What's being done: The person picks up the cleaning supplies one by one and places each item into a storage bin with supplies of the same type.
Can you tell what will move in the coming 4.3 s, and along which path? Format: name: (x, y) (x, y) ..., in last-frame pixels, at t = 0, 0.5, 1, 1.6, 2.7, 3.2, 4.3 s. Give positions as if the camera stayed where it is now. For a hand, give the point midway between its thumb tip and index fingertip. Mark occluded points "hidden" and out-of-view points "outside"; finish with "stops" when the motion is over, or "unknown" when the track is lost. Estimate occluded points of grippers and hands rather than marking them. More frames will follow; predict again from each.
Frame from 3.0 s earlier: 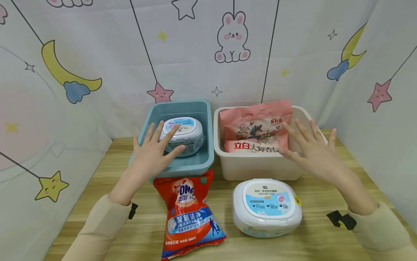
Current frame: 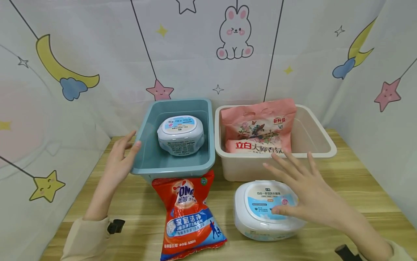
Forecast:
left hand: (136, 136) (134, 140) (131, 142) (130, 145) (132, 147) (133, 148) (131, 151)

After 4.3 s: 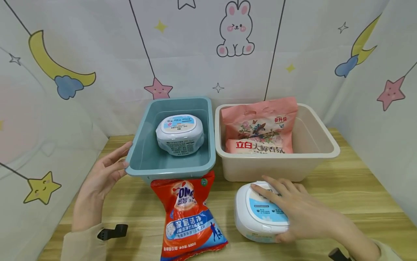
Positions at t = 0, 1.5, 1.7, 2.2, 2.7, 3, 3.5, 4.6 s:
white laundry pod tub with blue label: (270, 211) (269, 210) (268, 211) (267, 210) (266, 209) (264, 205) (261, 200) (260, 186)
right hand: (257, 210) (256, 209) (255, 209) (255, 208) (254, 206) (253, 203) (251, 199) (250, 189)

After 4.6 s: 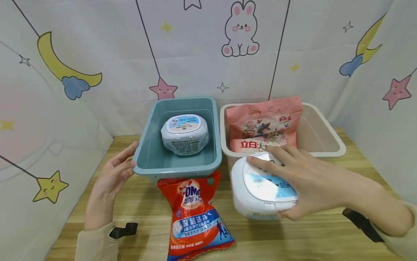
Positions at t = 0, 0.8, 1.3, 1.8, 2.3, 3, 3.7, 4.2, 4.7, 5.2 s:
white laundry pod tub with blue label: (267, 185) (255, 175) (247, 165) (237, 158) (225, 148) (207, 138) (191, 132) (187, 132) (182, 135) (181, 137)
right hand: (258, 187) (248, 175) (239, 165) (228, 157) (213, 146) (194, 133) (176, 125) (171, 126) (167, 129) (164, 131)

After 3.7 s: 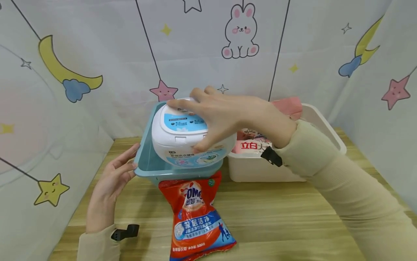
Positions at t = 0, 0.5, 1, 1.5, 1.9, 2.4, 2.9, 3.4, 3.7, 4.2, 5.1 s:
white laundry pod tub with blue label: (194, 133) (189, 134) (184, 136) (183, 139) (183, 141) (181, 145) (183, 147) (185, 149) (185, 151) (185, 154) (185, 157)
right hand: (178, 127) (173, 128) (169, 131) (166, 133) (166, 135) (164, 139) (167, 142) (169, 144) (169, 147) (169, 151) (169, 154)

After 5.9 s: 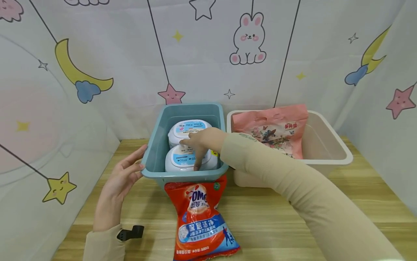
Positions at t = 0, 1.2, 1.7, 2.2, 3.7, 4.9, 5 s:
left hand: (145, 154) (146, 153) (144, 153) (142, 151) (147, 154) (170, 166) (172, 167)
right hand: (183, 154) (188, 151) (193, 151) (200, 150) (235, 158) (269, 161) (271, 161)

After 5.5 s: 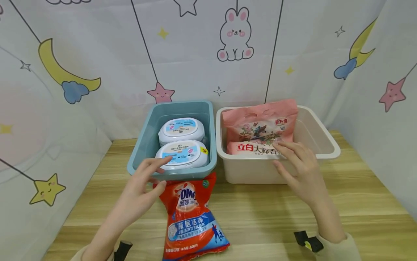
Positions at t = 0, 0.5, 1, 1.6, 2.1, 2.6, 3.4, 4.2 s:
left hand: (167, 169) (175, 175) (185, 183) (196, 194) (200, 205) (201, 213) (204, 233) (204, 238)
right hand: (268, 154) (279, 151) (288, 151) (291, 153) (292, 153) (294, 154) (296, 158) (296, 158)

